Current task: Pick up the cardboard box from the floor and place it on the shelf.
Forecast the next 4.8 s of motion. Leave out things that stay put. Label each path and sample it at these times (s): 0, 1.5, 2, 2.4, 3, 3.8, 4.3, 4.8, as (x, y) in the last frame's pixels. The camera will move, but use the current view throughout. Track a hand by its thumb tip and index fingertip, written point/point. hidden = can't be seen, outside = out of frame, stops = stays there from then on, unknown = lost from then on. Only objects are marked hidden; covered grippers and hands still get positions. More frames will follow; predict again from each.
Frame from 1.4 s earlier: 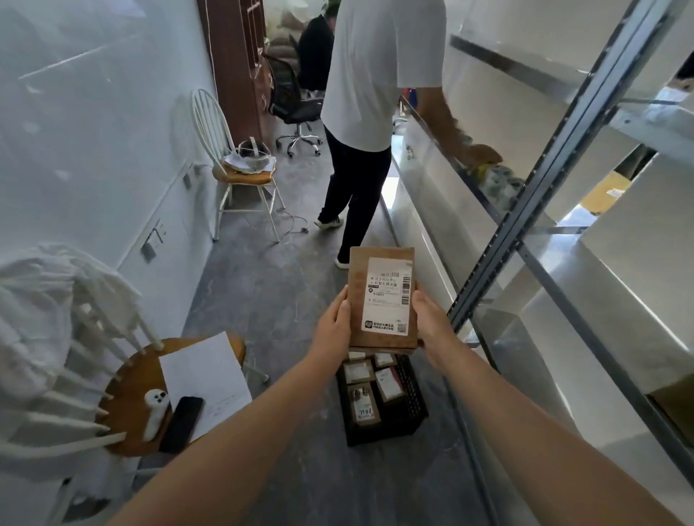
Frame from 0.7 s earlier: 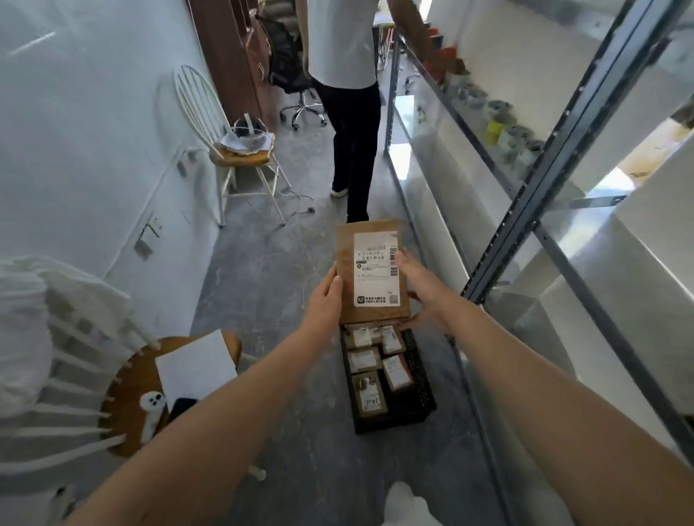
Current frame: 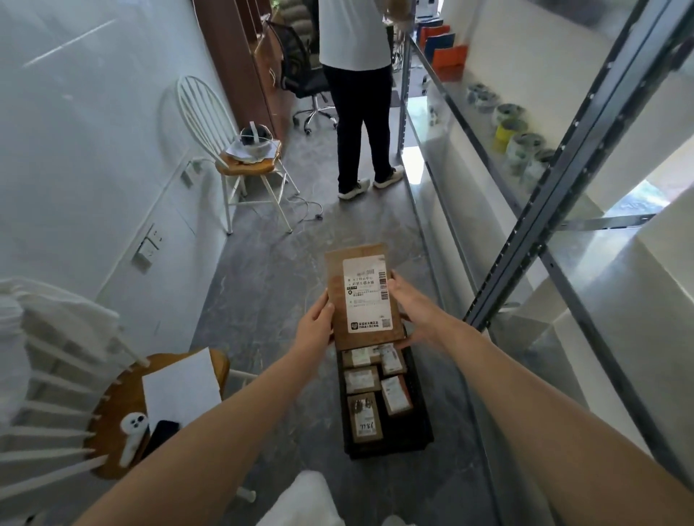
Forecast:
flat cardboard box with white label: (363, 296) (332, 216) (374, 231) (389, 274) (371, 341) (354, 350) (354, 353) (357, 337)
left hand: (332, 306)/(331, 289) (330, 242)/(332, 237) (354, 251)/(352, 246) (368, 289)/(365, 286) (359, 345)/(364, 334) (350, 357)/(349, 350) (351, 359)/(351, 355) (365, 344)/(362, 336)
right hand: (386, 278)/(382, 267) (376, 224)/(373, 226) (400, 239)/(394, 242) (409, 283)/(403, 277) (386, 345)/(385, 334) (367, 356)/(369, 350) (367, 359)/(366, 349) (371, 338)/(373, 330)

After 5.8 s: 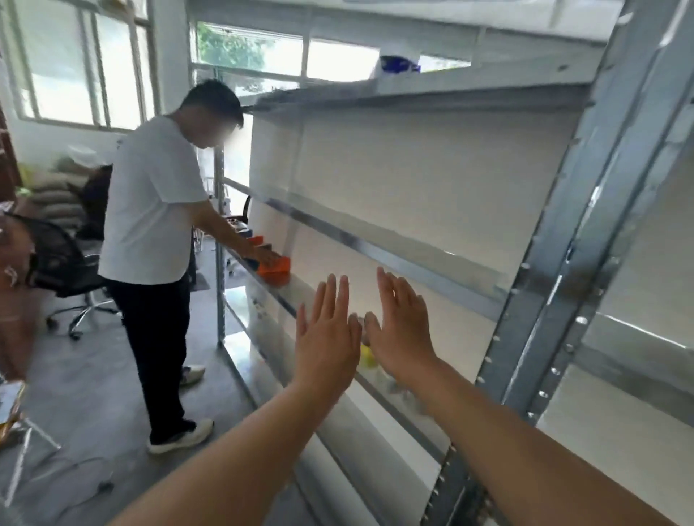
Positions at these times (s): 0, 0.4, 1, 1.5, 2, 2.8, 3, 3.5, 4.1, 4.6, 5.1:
left hand: (354, 313)/(342, 275) (584, 298)/(570, 236) unknown
right hand: (370, 307)/(385, 264) (638, 297)/(685, 225) unknown

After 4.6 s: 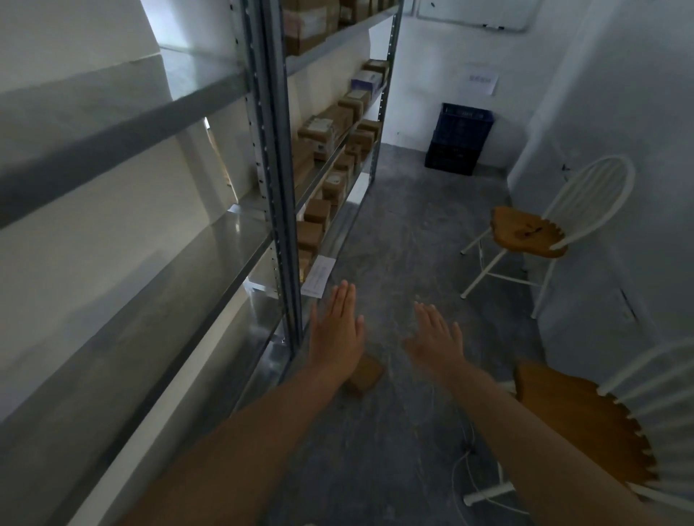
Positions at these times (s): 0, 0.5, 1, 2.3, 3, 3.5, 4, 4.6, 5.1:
left hand: (358, 311)/(348, 282) (331, 295)/(323, 271) (357, 266)/(347, 244) (376, 244)/(365, 230) (351, 236)/(339, 225) (368, 237)/(354, 231) (356, 303)/(343, 304) (360, 361)/(351, 364) (358, 376)/(357, 380)
right hand: (405, 335)/(418, 301) (378, 304)/(392, 276) (388, 274)/(397, 248) (394, 252)/(399, 233) (372, 238)/(372, 219) (383, 238)/(379, 225) (386, 290)/(377, 281) (379, 343)/(376, 340) (373, 357)/(372, 358)

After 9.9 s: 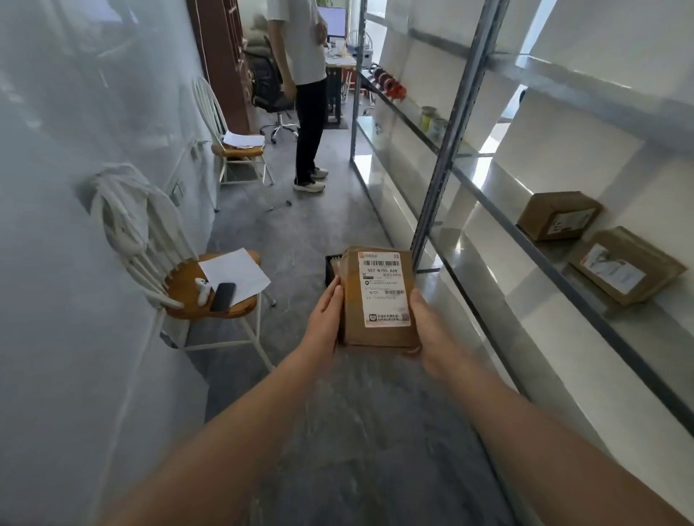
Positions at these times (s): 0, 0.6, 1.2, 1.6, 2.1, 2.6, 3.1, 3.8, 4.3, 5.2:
cardboard box with orange tape: (378, 298) (422, 265) (488, 265) (468, 247) (386, 235) (353, 239) (358, 210) (398, 202) (387, 181) (344, 181)
left hand: (341, 286)/(341, 277) (386, 253)/(380, 246) (456, 255)/(451, 249) (437, 239)/(436, 235) (359, 230)/(365, 230) (327, 238)/(330, 237) (335, 210)/(332, 209) (378, 202)/(374, 203) (367, 181)/(367, 180) (325, 179)/(326, 180)
right hand: (415, 288)/(390, 295) (458, 251)/(428, 257) (527, 252)/(494, 258) (503, 235)/(474, 242) (410, 220)/(392, 230) (374, 222)/(359, 236) (381, 196)/(367, 203) (419, 187)/(406, 193) (407, 169)/(393, 175) (359, 171)/(356, 172)

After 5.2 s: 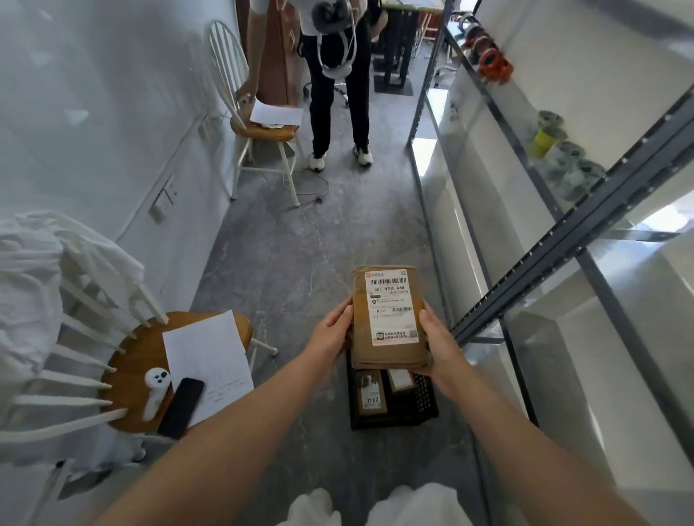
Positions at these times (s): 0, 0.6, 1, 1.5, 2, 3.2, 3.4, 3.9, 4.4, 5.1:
cardboard box with orange tape: (388, 317) (452, 272) (494, 267) (497, 261) (445, 237) (409, 314) (401, 316) (396, 319) (400, 321) (429, 292)
left hand: (353, 310)/(356, 301) (406, 269)/(401, 262) (444, 267)/(437, 258) (450, 265)/(445, 261) (416, 247)/(412, 251) (397, 333)/(395, 318) (390, 331)/(384, 321) (387, 335)/(385, 312) (391, 344)/(390, 315) (424, 278)/(421, 265)
right hand: (422, 310)/(415, 297) (464, 271)/(452, 261) (496, 268)/(479, 260) (501, 265)/(488, 259) (457, 248)/(452, 245) (416, 329)/(422, 316) (408, 332)/(414, 317) (402, 335)/(408, 322) (402, 336)/(410, 329) (438, 281)/(447, 269)

